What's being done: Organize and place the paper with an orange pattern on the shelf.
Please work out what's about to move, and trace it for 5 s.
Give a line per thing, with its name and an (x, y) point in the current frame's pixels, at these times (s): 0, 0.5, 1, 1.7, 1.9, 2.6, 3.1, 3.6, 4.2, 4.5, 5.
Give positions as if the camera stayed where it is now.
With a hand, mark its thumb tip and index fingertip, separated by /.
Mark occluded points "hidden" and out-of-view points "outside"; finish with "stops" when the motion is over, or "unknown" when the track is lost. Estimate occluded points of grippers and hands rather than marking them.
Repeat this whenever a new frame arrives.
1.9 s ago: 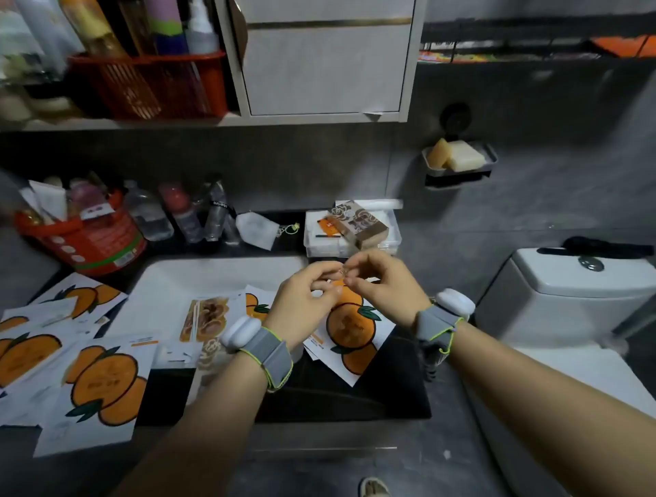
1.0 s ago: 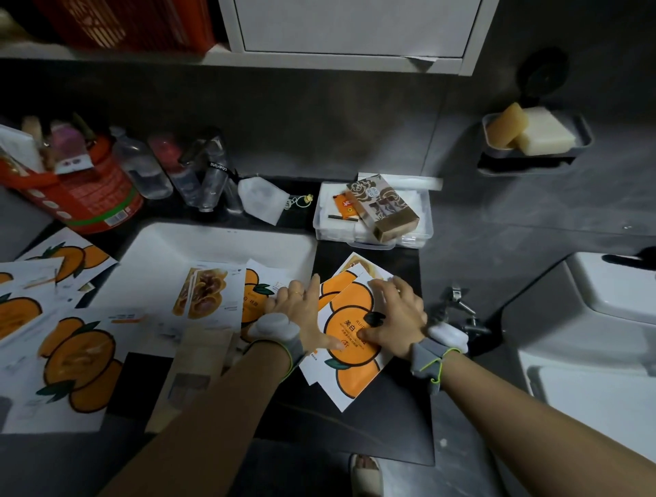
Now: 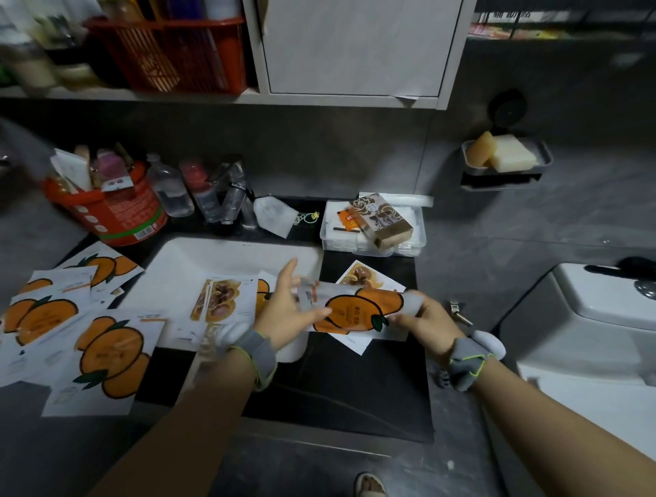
stack of orange-pattern paper packets: (357, 310) (339, 317) (269, 275) (169, 335) (153, 344) (127, 354) (98, 348) (94, 346) (96, 349) (89, 349) (94, 323)
left hand: (328, 310)/(300, 259) (307, 306)/(307, 295) (239, 285)/(229, 282) (95, 364)/(78, 364) (97, 355)/(77, 348) (90, 348)/(86, 356) (25, 342)/(24, 332) (38, 327)/outside (27, 302)/(19, 315) outside outside
right hand: (389, 320)/(391, 305) (364, 312)/(360, 301) (280, 278)/(276, 261) (176, 317)/(175, 306) (160, 326)/(162, 315) (146, 334)/(144, 331) (114, 329)/(114, 315) (110, 324)/(110, 313) (108, 329)/(116, 316) (104, 328)/(107, 315) (108, 309)/(118, 299)

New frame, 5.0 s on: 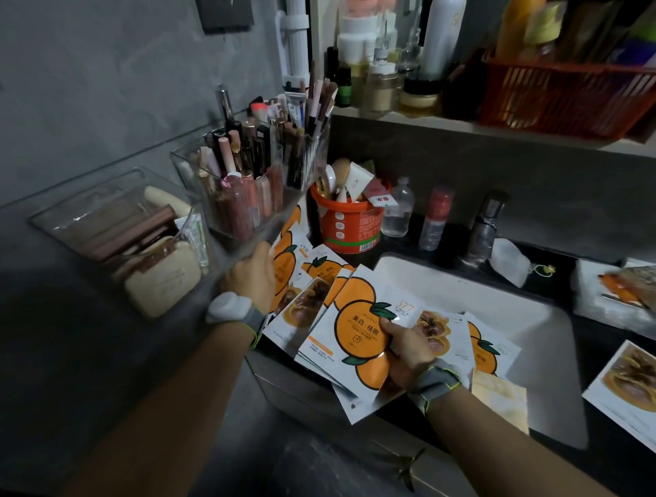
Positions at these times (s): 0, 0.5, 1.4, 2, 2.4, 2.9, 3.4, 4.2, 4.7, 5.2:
stack of orange-pattern paper packets: (359, 331) (362, 307) outside outside outside outside outside outside outside outside
left hand: (272, 251)/(263, 254) (316, 269)/(320, 280) (638, 379)/(615, 348) outside/(643, 361) outside/(630, 386) outside/(628, 387) outside (617, 451)/(624, 412) (609, 418)/(639, 413) outside
right hand: (376, 322)/(374, 312) (384, 301)/(374, 289) outside outside outside outside outside outside outside outside

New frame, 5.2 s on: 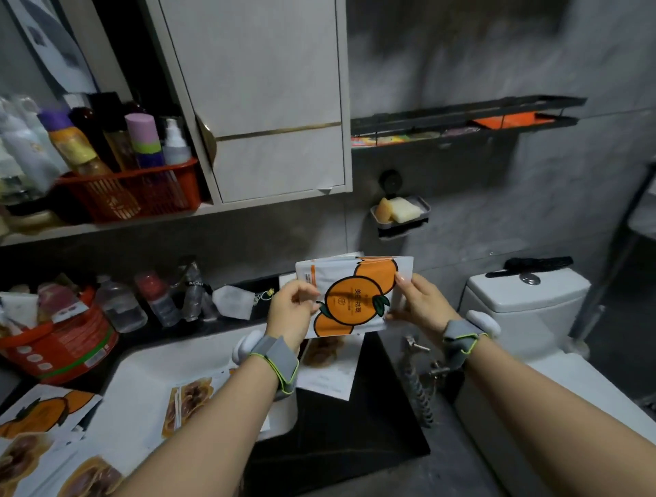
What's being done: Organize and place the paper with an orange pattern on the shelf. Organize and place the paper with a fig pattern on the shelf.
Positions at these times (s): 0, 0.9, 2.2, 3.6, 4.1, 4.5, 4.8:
stack of orange-pattern paper packets: (354, 296) (423, 48) (389, 103) (396, 102) (396, 102) hidden hidden
stack of fig-pattern paper packets: (328, 364) (328, 364) (328, 364) (328, 364) (341, 342) (331, 344) (323, 343)
left hand: (307, 307)/(316, 295) (386, 60)/(390, 32) (373, 100)/(355, 89) (341, 239)/(341, 222) (323, 335)/(309, 321) (320, 370)/(295, 351) (320, 366)/(306, 356)
right hand: (395, 275)/(388, 283) (458, 24)/(450, 37) (420, 88)/(421, 101) (350, 228)/(350, 220) (343, 322)/(338, 312) (352, 340)/(342, 329) (334, 351)/(344, 329)

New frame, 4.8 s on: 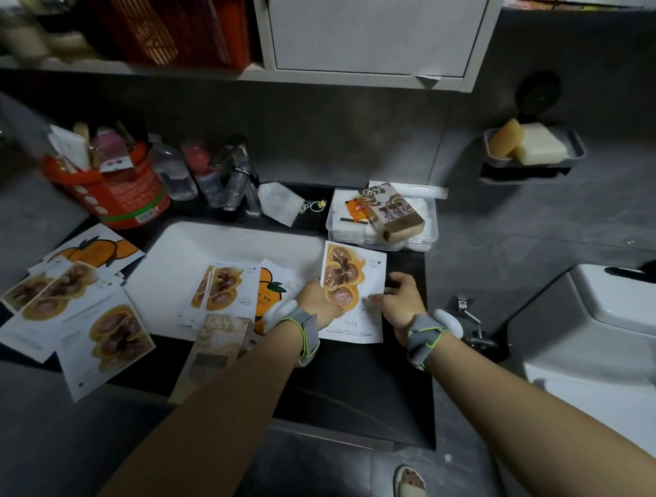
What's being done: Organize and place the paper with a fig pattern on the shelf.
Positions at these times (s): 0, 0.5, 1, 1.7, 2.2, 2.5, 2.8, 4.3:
stack of fig-pattern paper packets: (352, 292) (278, 283) (158, 311) (111, 325) (111, 319) (103, 318) (96, 308) (38, 293)
left hand: (343, 309)/(333, 291) (281, 286)/(277, 274) (121, 332)/(127, 337) (65, 348)/(62, 351) (87, 327)/(83, 315) (62, 317)/(74, 313) (43, 315)/(31, 325) (19, 293)/(14, 299)
right hand: (365, 298)/(385, 278) (292, 283)/(296, 270) (187, 305)/(193, 290) (131, 311)/(133, 312) (129, 311)/(145, 288) (129, 312)/(128, 305) (128, 302)/(134, 295) (74, 274)/(74, 272)

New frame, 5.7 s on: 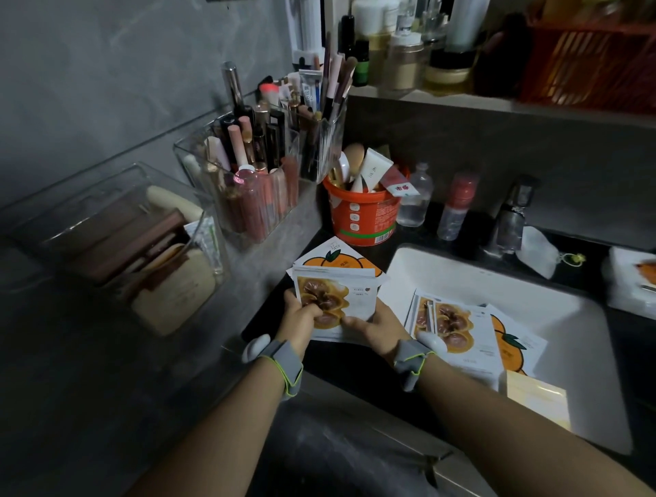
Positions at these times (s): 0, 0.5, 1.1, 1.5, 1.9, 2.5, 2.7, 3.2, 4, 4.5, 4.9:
stack of fig-pattern paper packets: (334, 303) (364, 286) (518, 250) outside outside hidden hidden outside outside outside outside
left hand: (320, 312)/(313, 288) (356, 283)/(349, 268) (508, 256)/(496, 241) outside outside unknown
right hand: (342, 316)/(346, 294) (375, 290)/(382, 280) (525, 277)/(522, 266) outside outside unknown

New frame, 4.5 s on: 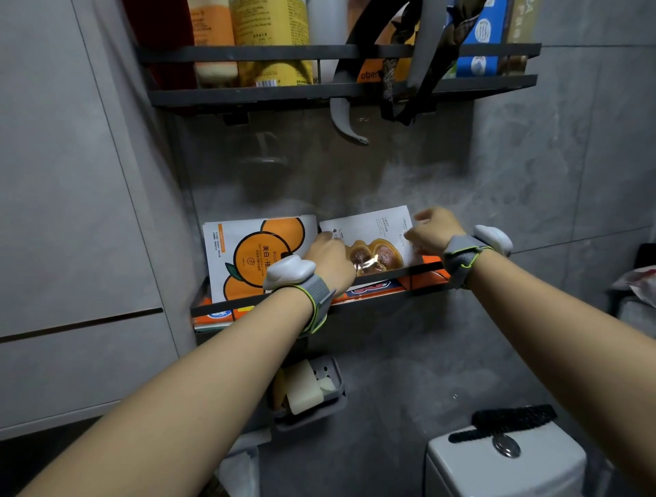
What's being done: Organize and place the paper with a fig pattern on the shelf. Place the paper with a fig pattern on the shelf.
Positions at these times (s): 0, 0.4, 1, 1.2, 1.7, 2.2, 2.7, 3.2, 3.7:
left hand: (339, 251)/(338, 249) (321, 260)/(323, 241) (107, 407)/(128, 381) outside/(26, 450) outside outside outside outside unknown
right hand: (405, 236)/(412, 223) (352, 245)/(355, 240) (120, 398)/(113, 402) (12, 471)/(3, 474) outside outside outside outside outside

